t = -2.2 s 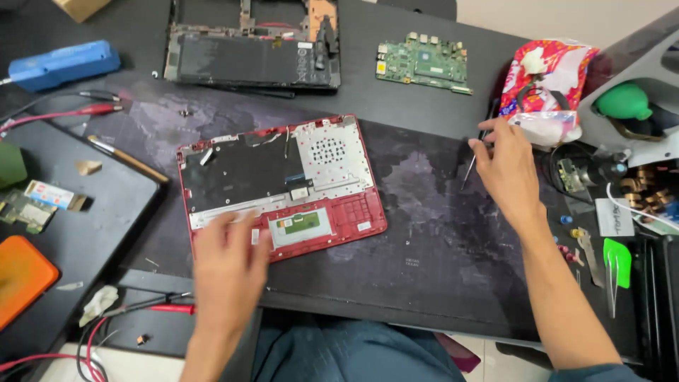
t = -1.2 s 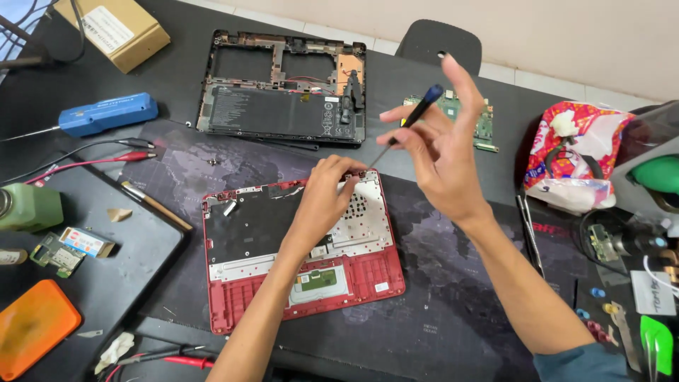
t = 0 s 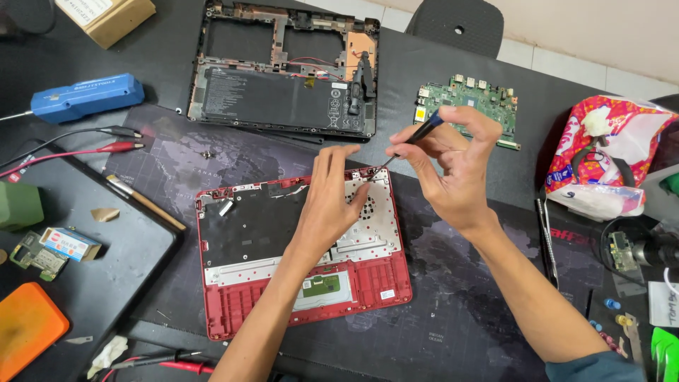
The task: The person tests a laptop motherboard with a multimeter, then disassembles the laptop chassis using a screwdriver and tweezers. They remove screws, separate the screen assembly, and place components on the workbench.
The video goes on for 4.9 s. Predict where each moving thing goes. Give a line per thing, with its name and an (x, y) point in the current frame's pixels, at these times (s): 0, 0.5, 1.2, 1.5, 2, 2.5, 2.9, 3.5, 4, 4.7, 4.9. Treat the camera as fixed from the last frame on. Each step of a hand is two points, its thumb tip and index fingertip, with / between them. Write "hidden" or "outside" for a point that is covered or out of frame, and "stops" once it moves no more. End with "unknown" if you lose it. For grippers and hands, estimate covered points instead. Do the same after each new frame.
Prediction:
black precision screwdriver with blue cap: (405, 146) (389, 152) (390, 146) (392, 144) (389, 153) (397, 140) (440, 148) (419, 163) (464, 245) stops
metal tweezers: (544, 240) (544, 240) (544, 240) (544, 240) (544, 240) (544, 240) (544, 240) (544, 240) (544, 240) (531, 237) (501, 195)
left hand: (365, 187)/(357, 148) (368, 184)/(365, 170) (364, 184)/(365, 173) (366, 186)/(367, 173) (365, 183)/(368, 171) (364, 182)/(364, 178) (292, 152)/(286, 155) (200, 156)/(203, 150) (340, 191)/(338, 173) (334, 206)/(326, 174) (331, 214)/(315, 177)
right hand: (403, 150)/(445, 116) (393, 146)/(408, 131) (404, 133)/(422, 124) (402, 132)/(420, 117) (395, 142)/(423, 129) (426, 114)/(459, 85) (480, 115)/(519, 82) (452, 119)/(487, 91) (438, 218)/(446, 187) (530, 250)/(538, 228) (491, 211)/(490, 195)

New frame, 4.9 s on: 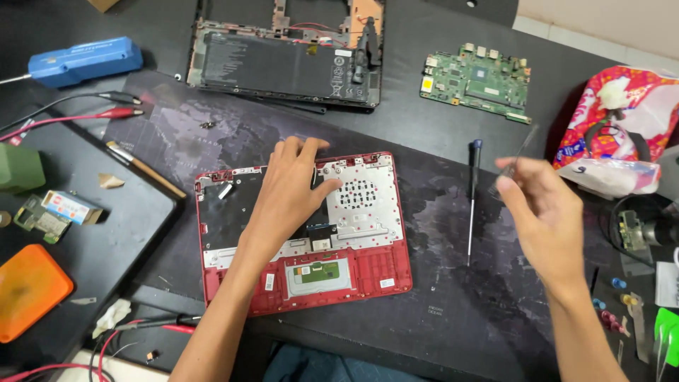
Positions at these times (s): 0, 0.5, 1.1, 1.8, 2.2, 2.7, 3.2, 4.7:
red laptop keyboard and screen assembly: (303, 235) (308, 234) (310, 240) (312, 200) (302, 212) (298, 212) (299, 212) (307, 208)
metal tweezers: (513, 161) (408, 137) (402, 140) (504, 154) (502, 192) (490, 198) (493, 178) (561, 138)
left hand: (337, 184)/(322, 146) (338, 205)/(307, 155) (340, 211)/(299, 158) (375, 194)/(352, 150) (365, 195)/(361, 172) (370, 187)/(362, 179) (374, 192)/(369, 178) (396, 191)/(375, 163)
right hand: (502, 182)/(502, 166) (398, 140)/(403, 132) (392, 147)/(400, 136) (490, 165)/(522, 153) (463, 192)/(502, 180) (440, 196)/(480, 187) (448, 180)/(481, 168) (525, 153)/(542, 139)

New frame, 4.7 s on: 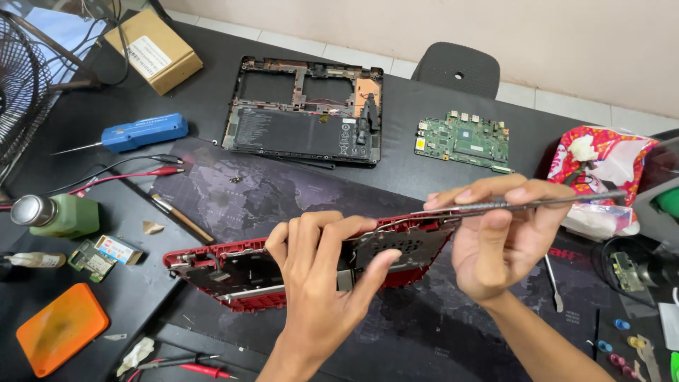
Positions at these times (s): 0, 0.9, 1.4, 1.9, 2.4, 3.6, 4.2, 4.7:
red laptop keyboard and screen assembly: (310, 261) (307, 258) (312, 256) (317, 251) (317, 251) (322, 262) (315, 252) (345, 272)
metal tweezers: (515, 205) (490, 200) (487, 191) (515, 164) (518, 155) (464, 206) (441, 192) (423, 189)
left hand: (386, 247)/(367, 222) (367, 223)/(363, 219) (374, 225)/(368, 219) (393, 242)/(375, 215) (374, 232)/(368, 211) (202, 269)/(193, 268) (210, 257)/(185, 233) (265, 243)/(253, 229)
right hand: (497, 212)/(513, 199) (467, 207)/(486, 194) (450, 208)/(467, 187) (498, 175)/(498, 163) (505, 166)/(506, 161) (452, 209)/(443, 193) (451, 193)/(440, 176) (412, 200)/(421, 193)

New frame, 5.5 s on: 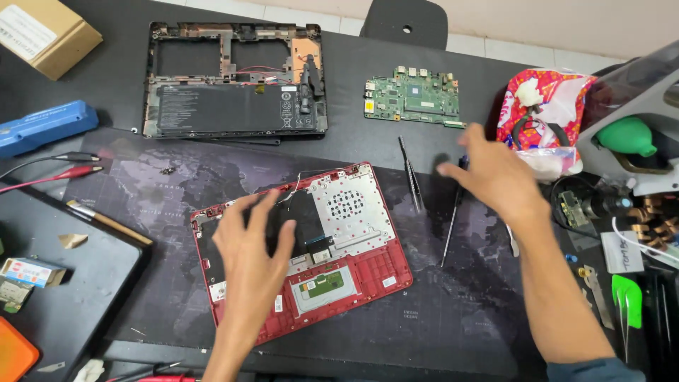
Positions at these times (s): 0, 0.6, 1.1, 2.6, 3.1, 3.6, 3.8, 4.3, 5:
black precision screwdriver with blue cap: (455, 210) (430, 119) (403, 138) (401, 131) (396, 133) (397, 140) (395, 133) (403, 134) (414, 128)
left hand: (289, 224)/(268, 192) (362, 185)/(366, 165) (364, 183)/(368, 167) (399, 149)/(399, 129) (402, 149)/(391, 134) (400, 154)/(383, 131) (400, 153)/(388, 136) (369, 180)/(370, 164) (247, 171)/(237, 174)
right hand: (444, 168)/(469, 140) (440, 112)/(486, 69) (413, 135)/(436, 101) (406, 128)/(426, 118) (408, 124)/(419, 106) (395, 133)/(422, 112) (405, 123)/(420, 105) (394, 131)/(422, 95) (422, 110)/(445, 82)

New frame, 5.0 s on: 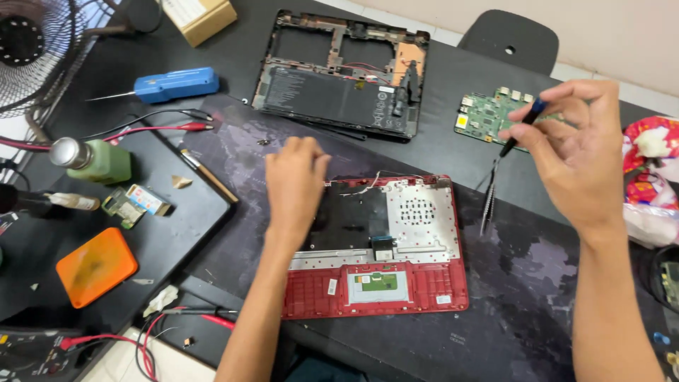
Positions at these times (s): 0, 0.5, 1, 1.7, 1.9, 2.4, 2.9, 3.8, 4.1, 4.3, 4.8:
black precision screwdriver with blue cap: (509, 144) (500, 153) (495, 151) (282, 180) (259, 184) (264, 185) (268, 189) (247, 194) (252, 193) stops
left hand: (327, 157)/(318, 158) (275, 147)/(256, 145) (266, 175)/(273, 169) (268, 209)/(274, 193) (271, 215)/(277, 201) (273, 218)/(275, 208) stops
right hand: (521, 128)/(556, 102) (510, 139)/(538, 107) (502, 143)/(529, 109) (293, 177)/(303, 145) (268, 176)/(270, 144) (274, 178)/(279, 146) (276, 184)/(281, 156) (248, 191)/(260, 168) (255, 190)/(267, 165) (256, 192)/(258, 169) (264, 186)/(264, 168)

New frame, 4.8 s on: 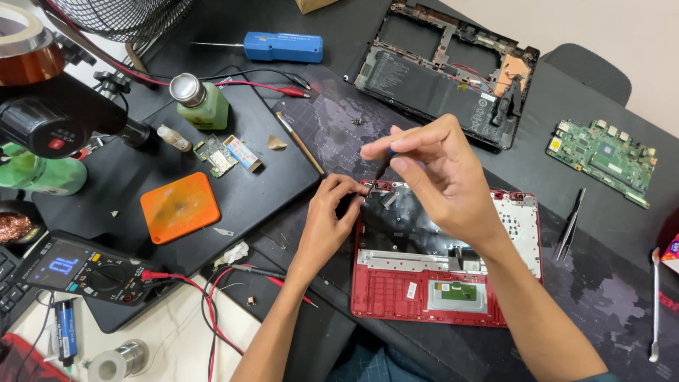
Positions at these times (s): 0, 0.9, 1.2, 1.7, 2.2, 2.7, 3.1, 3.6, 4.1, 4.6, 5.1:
black precision screwdriver with blue cap: (382, 170) (390, 169) (388, 166) (440, 132) (436, 131) (432, 130) (406, 151) (402, 154) (401, 156) stops
left hand: (360, 198)/(362, 190) (358, 197)/(363, 189) (365, 201)/(362, 188) (361, 179)/(355, 176) (351, 117)/(349, 115) (355, 162)/(363, 149) (366, 189)/(369, 178) (370, 192)/(374, 181) stops
right hand: (391, 166)/(402, 148) (388, 177)/(404, 155) (384, 180)/(402, 152) (455, 116)/(481, 90) (441, 119)/(460, 94) (433, 124)/(454, 93) (412, 152)/(435, 116) (411, 149)/(433, 115) (407, 153)/(431, 119) (385, 161)/(420, 129) (390, 162)/(412, 147)

